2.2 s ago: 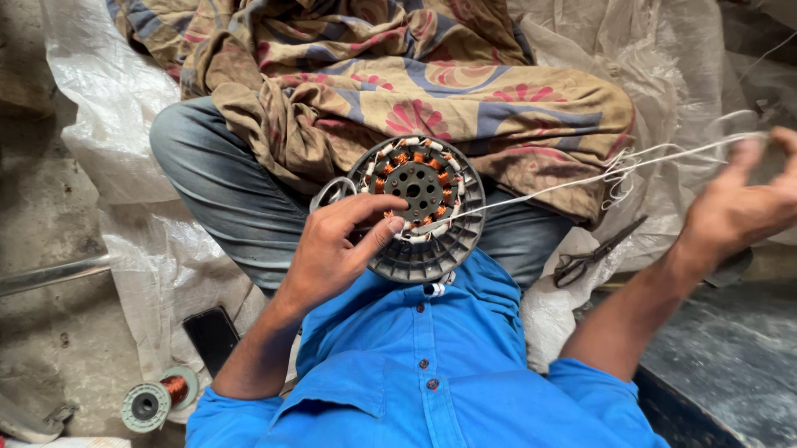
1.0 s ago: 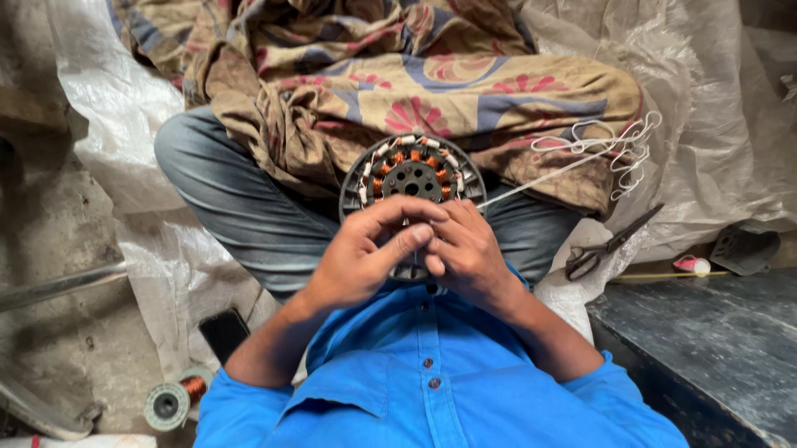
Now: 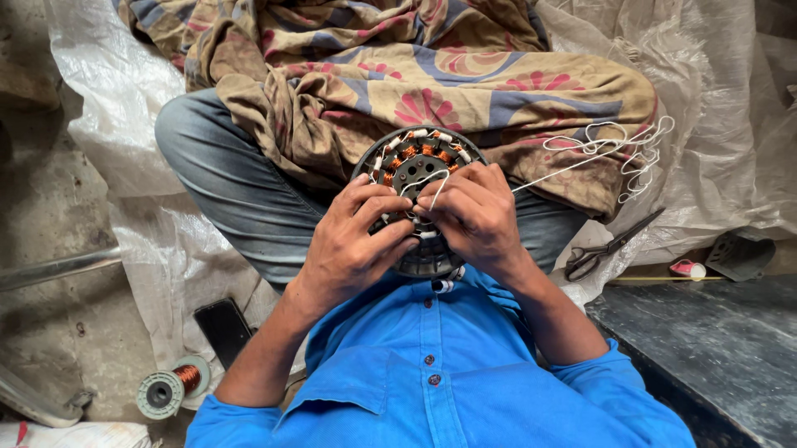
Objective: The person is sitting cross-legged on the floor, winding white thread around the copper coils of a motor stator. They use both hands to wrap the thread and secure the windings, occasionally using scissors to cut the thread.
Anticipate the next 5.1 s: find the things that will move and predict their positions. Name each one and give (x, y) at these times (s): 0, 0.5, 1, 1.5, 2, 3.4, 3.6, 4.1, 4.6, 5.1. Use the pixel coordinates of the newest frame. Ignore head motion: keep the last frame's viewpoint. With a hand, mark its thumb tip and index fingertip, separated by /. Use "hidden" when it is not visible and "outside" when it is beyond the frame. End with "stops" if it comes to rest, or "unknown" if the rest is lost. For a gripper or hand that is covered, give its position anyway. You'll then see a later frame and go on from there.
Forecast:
white thread: (588, 157) (596, 156) (605, 155) (598, 154) (592, 152) (598, 182) (606, 177) (613, 160) (610, 159) (613, 172)
left hand: (412, 245)/(410, 226) (416, 249)/(421, 219) (413, 249)/(413, 221) (414, 247)/(414, 220) (413, 245)/(413, 217) (413, 246)/(412, 217) (411, 246)/(413, 217) (413, 246)/(413, 219) (424, 255)/(420, 240) (453, 295)/(458, 250)
right hand: (423, 213)/(429, 207) (420, 199)/(427, 187) (436, 205)/(449, 183) (456, 230)/(462, 215) (543, 221)/(541, 216) (438, 289)/(438, 281) (442, 284)/(443, 276) (424, 171)/(435, 166) (449, 254)/(454, 244) (515, 269)/(514, 255)

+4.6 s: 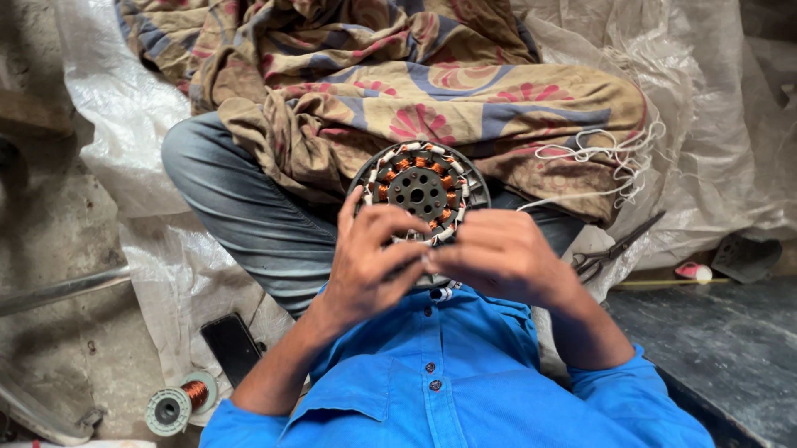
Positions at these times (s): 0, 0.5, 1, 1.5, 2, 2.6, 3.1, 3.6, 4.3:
white thread: (604, 168) (606, 180) (511, 150) (443, 209) (355, 129) (320, 145) (303, 146) (271, 139) (270, 139)
left hand: (425, 263)/(421, 248) (453, 301)/(457, 257) (236, 166)/(266, 172) (414, 232)/(420, 212) (51, 92)/(62, 110) (137, 119)/(111, 116) (335, 221)/(340, 207) (420, 262)/(425, 212) (398, 243)/(403, 219)
right hand: (449, 261)/(454, 252) (514, 275)/(513, 262) (683, 143)/(683, 140) (465, 209)/(474, 196) (581, 172)/(585, 170) (532, 186)/(541, 178) (467, 217)/(479, 203) (448, 239)/(457, 226) (456, 230)/(466, 216)

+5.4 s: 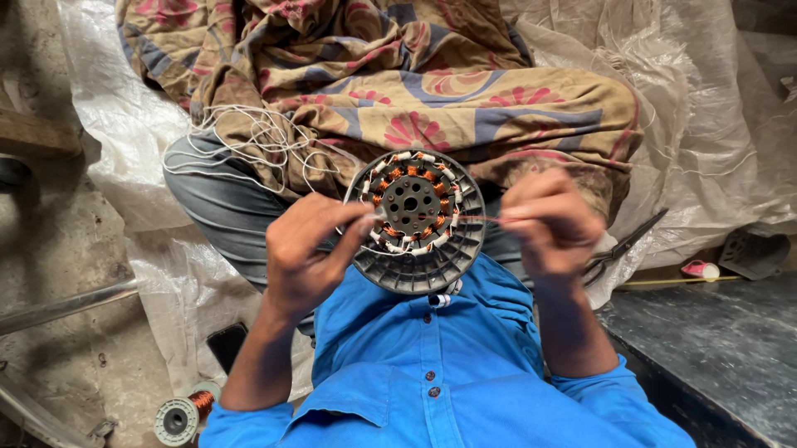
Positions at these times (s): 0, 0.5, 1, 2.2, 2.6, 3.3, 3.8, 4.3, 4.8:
left hand: (373, 227)/(367, 218) (373, 300)/(368, 269) (417, 286)/(413, 269) (402, 250)/(400, 245) (397, 240)/(397, 237) (403, 252)/(395, 236) (411, 253)/(405, 238) (404, 243)/(399, 230) (409, 251)/(405, 237)
right hand: (515, 226)/(515, 213) (482, 288)/(499, 269) (436, 267)/(441, 252) (430, 234)/(437, 210) (440, 241)/(441, 225) (458, 210)/(453, 202) (438, 211)/(436, 202) (418, 201)/(420, 188) (419, 202)/(421, 191)

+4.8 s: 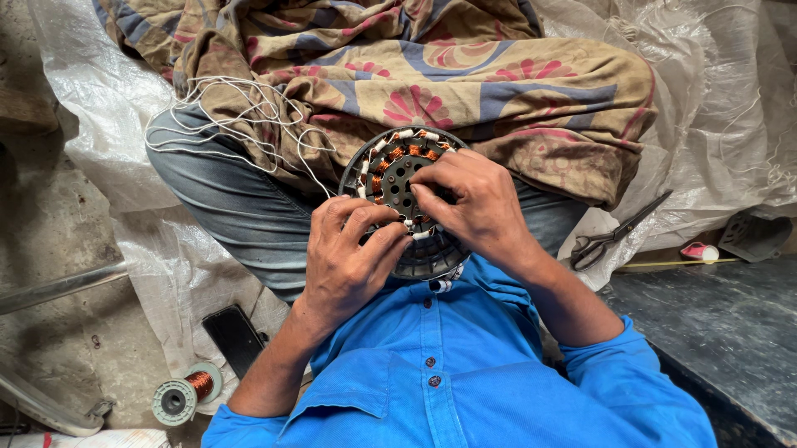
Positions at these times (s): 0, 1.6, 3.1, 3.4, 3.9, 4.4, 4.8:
white thread: (249, 121) hidden (451, 213) (439, 218) (459, 220) (458, 223) (466, 207)
left hand: (409, 242)/(404, 229) (407, 254)/(414, 239) (395, 239)/(401, 221) (402, 240)/(408, 222) (400, 236)/(405, 217) (395, 222)/(395, 202) (394, 225)/(398, 206)

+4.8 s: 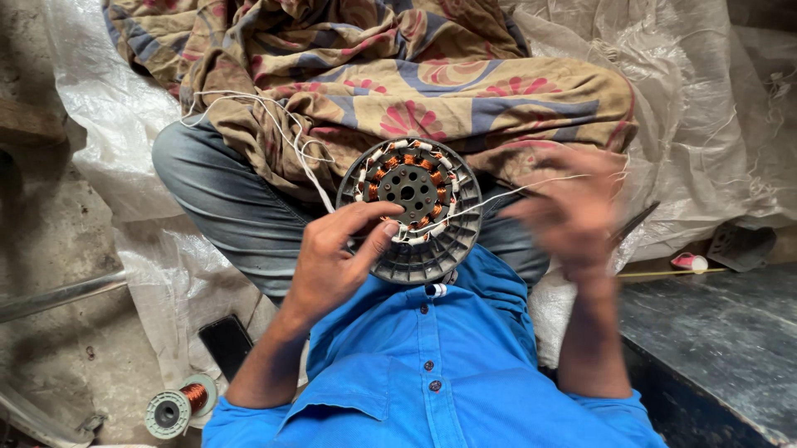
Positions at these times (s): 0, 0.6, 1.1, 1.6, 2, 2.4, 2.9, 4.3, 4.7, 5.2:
white thread: (461, 213) (512, 198) (532, 196) (550, 168) (569, 186) (563, 173) (588, 165) (551, 187) (555, 189) (576, 171)
left hand: (393, 226)/(397, 209) (400, 234)/(400, 211) (401, 234)/(401, 212) (406, 234)/(407, 209) (401, 235)/(404, 211) (411, 263)/(399, 236) (407, 253)/(418, 235) (408, 245)/(408, 218) stops
right hand: (520, 212)/(540, 182) (686, 143)/(719, 142) (641, 167)/(637, 170) (467, 233)/(479, 219) (693, 149)/(748, 138) (489, 218)/(499, 210) (496, 216)/(498, 214) (412, 203)/(420, 192) (447, 221)/(460, 181) (650, 146)/(661, 148)

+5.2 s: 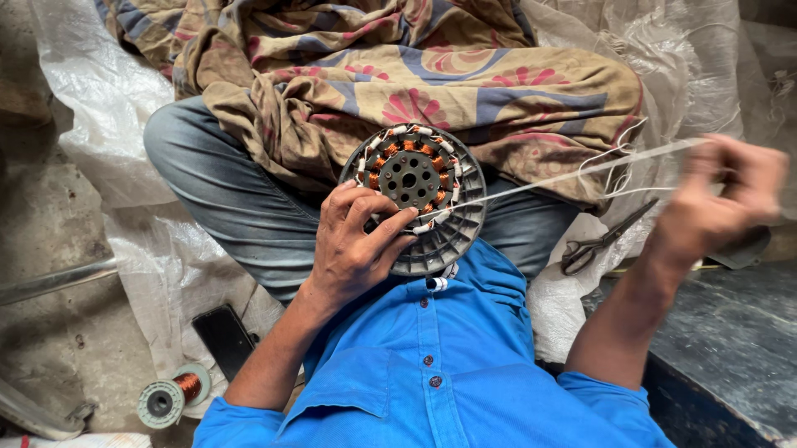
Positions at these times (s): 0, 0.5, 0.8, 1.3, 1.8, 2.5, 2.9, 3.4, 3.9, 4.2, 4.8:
white thread: (585, 171) (573, 160) (582, 162) (577, 184) (569, 188) (567, 201) (455, 214) (442, 198) (445, 180) (354, 149) (359, 147)
left hand: (412, 242)/(413, 213) (412, 237)/(413, 206) (410, 234)/(411, 204) (403, 236)/(407, 207) (398, 231)/(402, 205) (438, 302)/(442, 285) (378, 228)/(377, 215) (335, 231)/(342, 228) (377, 241)/(362, 197) (180, 158)/(195, 153) (232, 143)/(243, 149)
right hand: (664, 147)/(675, 149) (458, 225)/(464, 197) (445, 269)/(447, 260) (449, 277)/(447, 262) (417, 291)/(419, 275) (500, 251)/(503, 244) (513, 210)/(525, 199) (516, 192)/(526, 178) (437, 225)/(441, 211) (524, 156)/(530, 154) (513, 168)/(527, 157)

